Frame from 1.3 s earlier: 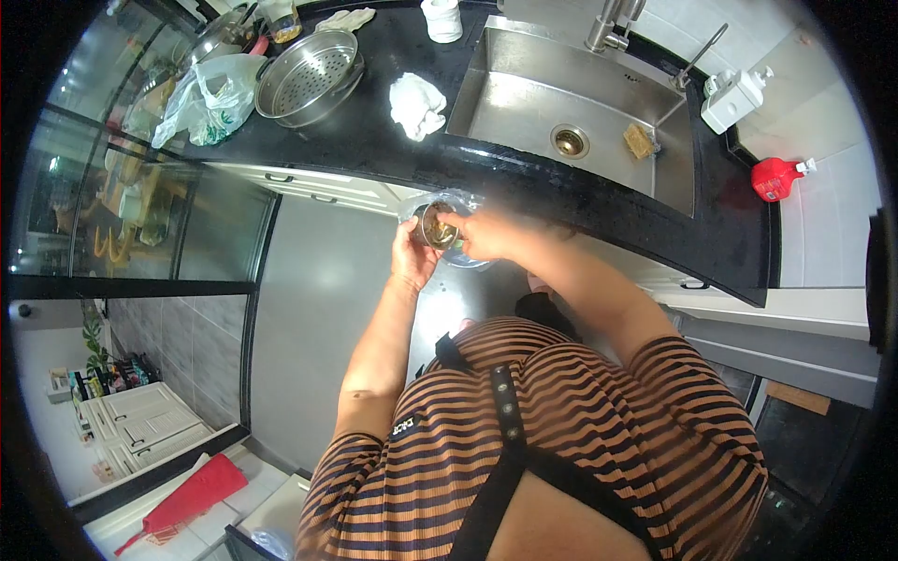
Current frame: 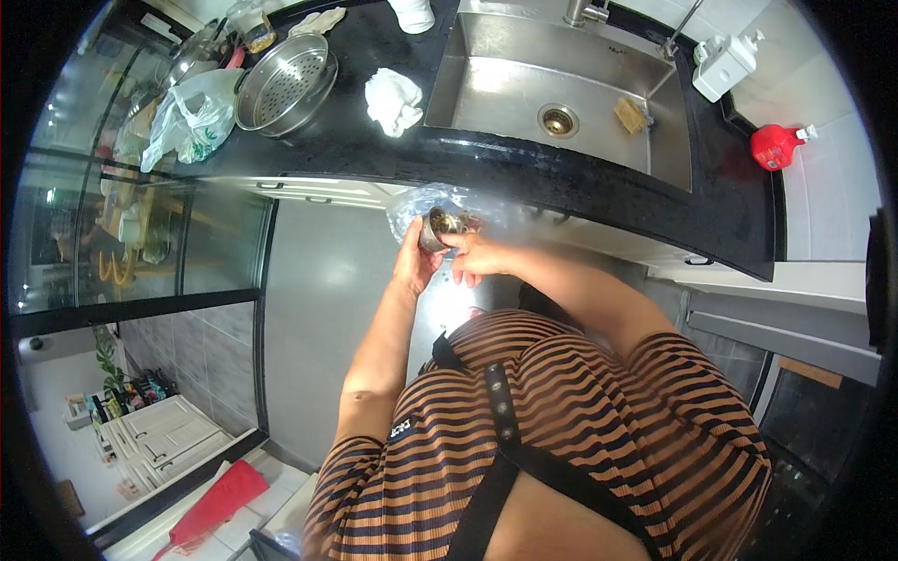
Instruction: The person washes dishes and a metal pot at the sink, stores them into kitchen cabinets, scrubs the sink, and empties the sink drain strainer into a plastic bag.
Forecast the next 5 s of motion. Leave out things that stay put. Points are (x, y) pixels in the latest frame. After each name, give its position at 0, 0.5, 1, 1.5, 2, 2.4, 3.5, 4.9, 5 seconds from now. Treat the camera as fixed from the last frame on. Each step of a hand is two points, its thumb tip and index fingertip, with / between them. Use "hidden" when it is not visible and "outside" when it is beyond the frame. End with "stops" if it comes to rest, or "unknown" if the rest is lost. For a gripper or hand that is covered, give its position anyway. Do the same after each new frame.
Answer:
left hand: (415, 216)/(433, 223) (412, 216)/(438, 223) (401, 220)/(426, 223) (406, 218)/(430, 221) (422, 218)/(445, 232) (420, 215)/(441, 227) (450, 208)/(430, 199) (450, 236)/(427, 207) (449, 238)/(424, 210)
right hand: (456, 268)/(438, 235) (459, 261)/(428, 232) (461, 259)/(429, 230) (456, 270)/(434, 234) (483, 250)/(451, 227) (483, 237)/(472, 221) (488, 241)/(478, 222) (476, 191)/(477, 188) (475, 186)/(477, 183)

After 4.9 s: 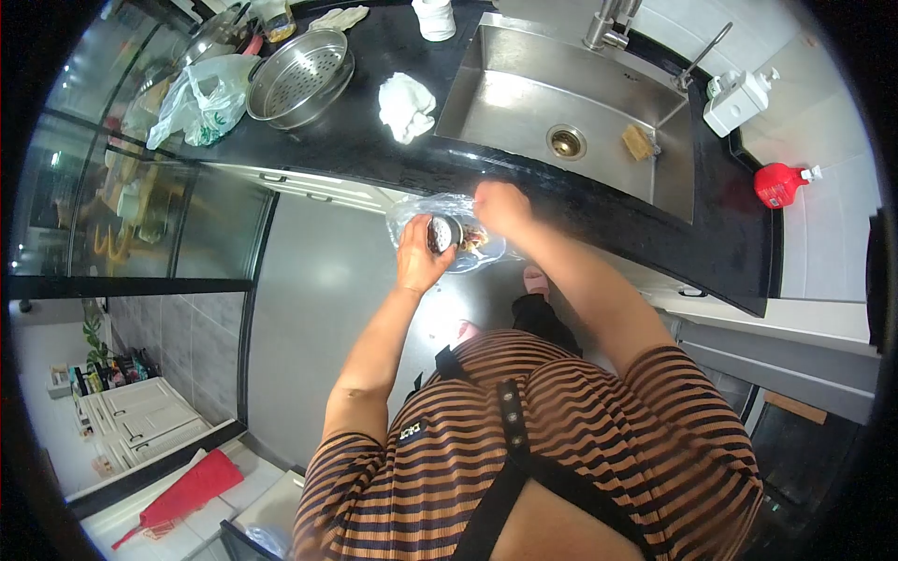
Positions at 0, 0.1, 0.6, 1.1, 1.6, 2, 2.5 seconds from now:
round metal sink drain strainer: (445, 233) (446, 236) (452, 225) (461, 221) (458, 226) (439, 223) (433, 230)
left hand: (450, 248)/(429, 217) (449, 251)/(427, 220) (464, 243)/(438, 214) (469, 241)/(454, 208) (464, 245)/(448, 211) (448, 240)/(417, 210) (451, 245)/(412, 210)
right hand: (480, 206)/(482, 203) (480, 201)/(482, 198) (481, 196)/(484, 194) (482, 196)/(482, 193) (486, 192)/(484, 190) (473, 217)/(466, 201) (457, 232)/(457, 226)

